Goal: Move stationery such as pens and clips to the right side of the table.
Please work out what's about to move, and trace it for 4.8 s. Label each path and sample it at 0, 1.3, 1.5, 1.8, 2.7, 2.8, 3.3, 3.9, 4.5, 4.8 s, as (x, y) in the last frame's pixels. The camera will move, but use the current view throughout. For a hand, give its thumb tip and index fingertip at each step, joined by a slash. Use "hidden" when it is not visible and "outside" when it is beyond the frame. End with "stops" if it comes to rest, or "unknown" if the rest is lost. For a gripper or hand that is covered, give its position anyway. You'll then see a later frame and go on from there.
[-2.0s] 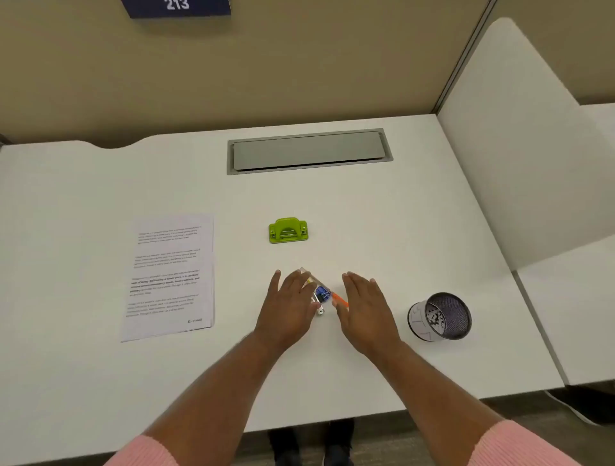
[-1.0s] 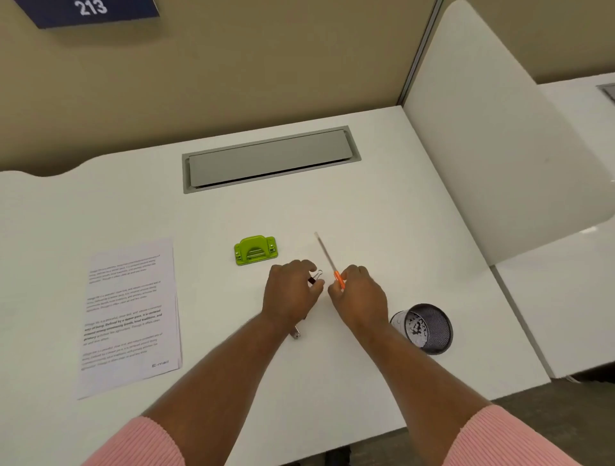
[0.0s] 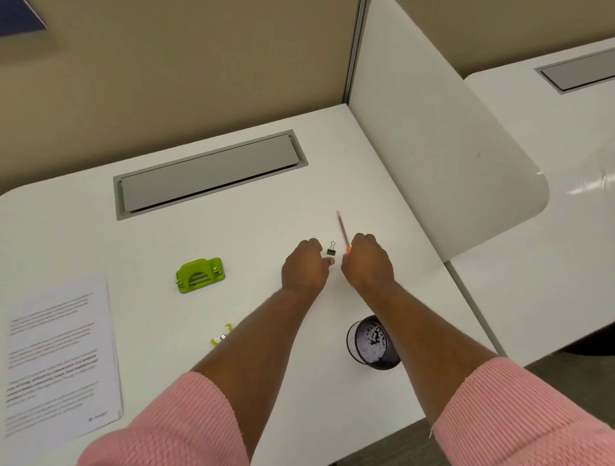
small silver stapler: (223, 336) (223, 336) (223, 336) (240, 359) (313, 241) (324, 236) (342, 232) (343, 238) stops
blue pencil sharpener: hidden (247, 342) (251, 340) (268, 333) (349, 240) (356, 239) (359, 241) stops
left hand: (329, 258)/(317, 253) (211, 360)/(213, 331) (206, 350)/(216, 335) (226, 348)/(243, 321) (317, 251)/(305, 257) (328, 245)/(316, 252) (346, 238)/(330, 247) (316, 282)/(286, 255) (212, 369)/(178, 332) (205, 380)/(173, 343)
right hand: (353, 255)/(357, 249) (255, 352)/(252, 340) (262, 349)/(258, 339) (277, 339)/(273, 330) (354, 246)/(356, 243) (360, 244)/(362, 242) (363, 245)/(368, 243) (326, 274)/(345, 248) (235, 357)/(258, 314) (225, 371)/(234, 338)

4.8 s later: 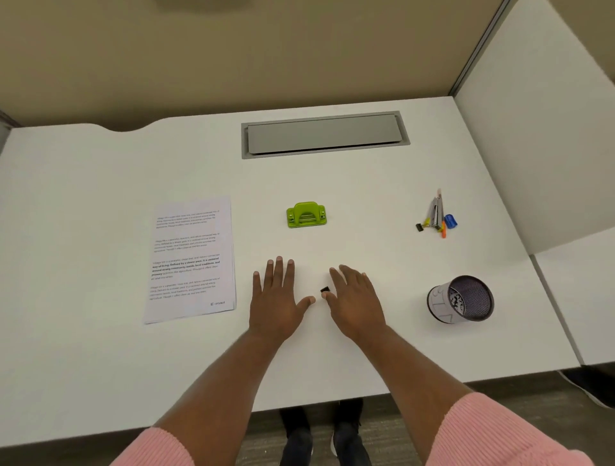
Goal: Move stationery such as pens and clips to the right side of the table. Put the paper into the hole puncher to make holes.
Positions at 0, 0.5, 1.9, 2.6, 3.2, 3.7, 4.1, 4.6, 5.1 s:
black binder clip: (325, 290) (329, 290) (425, 209) stops
printed paper sheets: (191, 258) (191, 258) (191, 258) (191, 258) (191, 258) (191, 258) (191, 258) (197, 260) (217, 276)
left hand: (311, 294)/(287, 260) (318, 291)/(309, 261) (399, 265)/(386, 236) (377, 265)/(361, 235) (285, 303)/(262, 269) (233, 303)/(208, 277) (185, 286)/(157, 269) (189, 289)/(160, 274) (188, 287)/(164, 289)
right hand: (327, 292)/(335, 270) (338, 294)/(333, 289) (427, 212)/(428, 208) (383, 254)/(394, 233) (308, 299)/(323, 263) (259, 303)/(273, 269) (229, 290)/(236, 262) (220, 300)/(228, 269) (249, 311)/(251, 283)

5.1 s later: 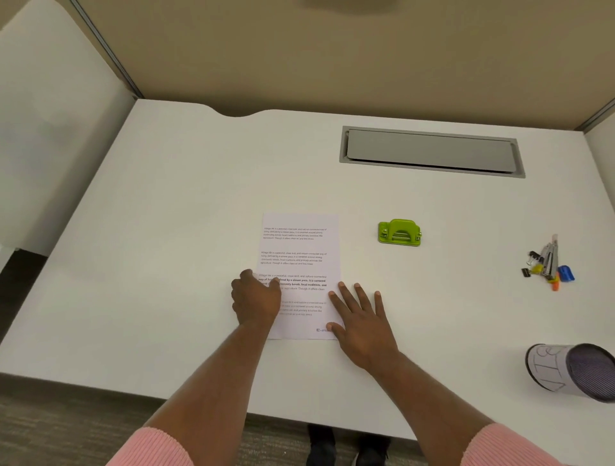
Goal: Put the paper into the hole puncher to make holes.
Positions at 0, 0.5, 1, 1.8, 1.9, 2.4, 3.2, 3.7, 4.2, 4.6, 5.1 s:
printed paper sheets: (298, 275) (316, 285) (331, 312) (355, 332) (359, 329) (369, 316) (377, 318) (385, 307) (391, 287) stops
left hand: (274, 281)/(250, 277) (281, 286)/(279, 292) (297, 298)/(294, 307) (338, 298)/(331, 300) (341, 297)/(330, 301) (314, 285)/(321, 288) (316, 284)/(323, 272) (333, 272)/(327, 265) (334, 257)/(339, 256) (335, 255)/(341, 255) (338, 249)/(339, 243)
right hand: (333, 321)/(336, 292) (358, 314)/(364, 292) (385, 289)/(394, 273) (411, 289)/(411, 283) (418, 290)/(417, 286) (438, 291)/(437, 290) (443, 295)/(447, 274) (456, 292)/(461, 271) (460, 275)/(468, 256) (462, 273)/(470, 255) (463, 266)/(472, 253)

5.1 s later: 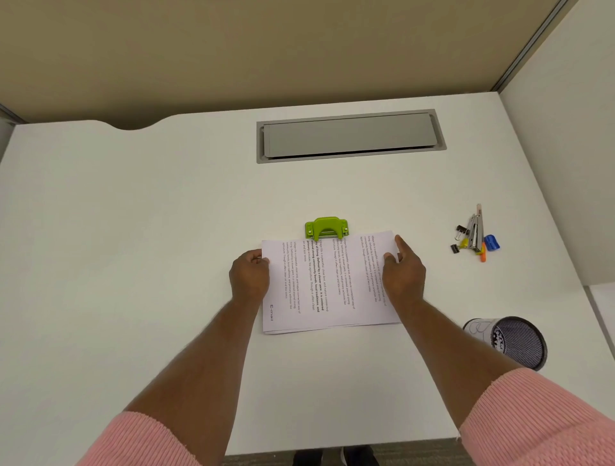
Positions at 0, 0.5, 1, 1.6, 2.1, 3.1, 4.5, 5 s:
left hand: (263, 261)/(265, 254) (262, 260)/(262, 251) (306, 244)/(302, 211) (312, 239)/(316, 219) (312, 237)/(315, 219) (301, 228)/(311, 218) stops

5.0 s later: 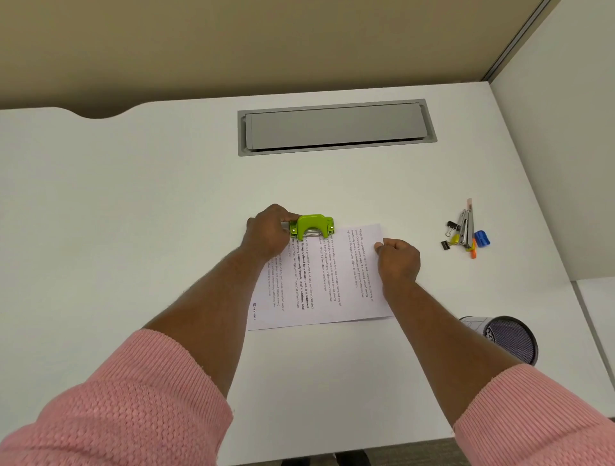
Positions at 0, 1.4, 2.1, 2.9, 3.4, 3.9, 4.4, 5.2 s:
green hole punch: (312, 227) (310, 225) (299, 228) (298, 230) (298, 229) (312, 227) stops
left hand: (281, 228)/(298, 217) (278, 255)/(269, 230) (288, 266)/(270, 237) (288, 266)/(270, 236) (288, 266)/(270, 236) (289, 266)/(268, 236) (296, 241)/(281, 225) (298, 249)/(284, 242)
right hand: (379, 245)/(379, 243) (328, 211)/(329, 199) (290, 187)/(295, 179) (287, 189)/(296, 175) (288, 187)/(298, 169) (334, 199)/(335, 188) (333, 244)/(341, 211) (334, 255)/(345, 219)

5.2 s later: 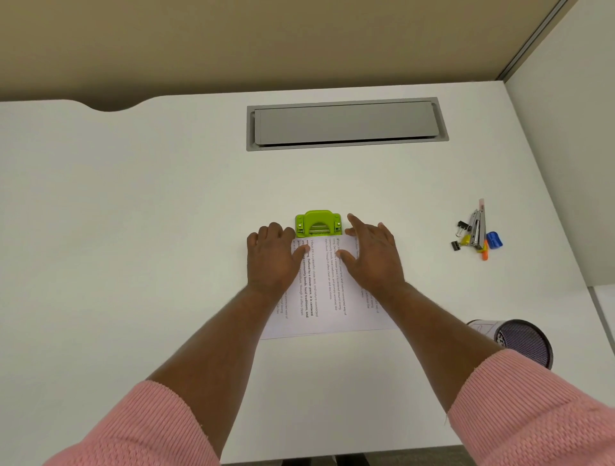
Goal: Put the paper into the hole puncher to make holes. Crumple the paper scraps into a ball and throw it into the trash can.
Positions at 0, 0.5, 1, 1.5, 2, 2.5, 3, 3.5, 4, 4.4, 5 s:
printed paper sheets: (326, 284) (321, 311) (318, 327) (317, 328) (309, 308) (304, 256) (311, 268) (312, 263) (318, 274) (318, 266) (259, 272)
left hand: (304, 244)/(290, 238) (307, 265)/(304, 262) (296, 288)/(296, 292) (276, 300)/(276, 304) (255, 303)/(258, 305) (246, 274)/(254, 265) (248, 293)/(260, 278) (253, 293)/(263, 276) (247, 294)/(264, 285) (248, 293)/(267, 283) (193, 293)/(188, 282)
right hand: (341, 252)/(353, 216) (340, 273)/(346, 238) (355, 285)/(372, 253) (373, 324)/(399, 312) (343, 320)/(346, 311) (354, 265)/(354, 260) (355, 292)/(356, 275) (360, 287)/(357, 274) (371, 290)/(364, 277) (369, 288)/(362, 275) (307, 273)/(308, 259)

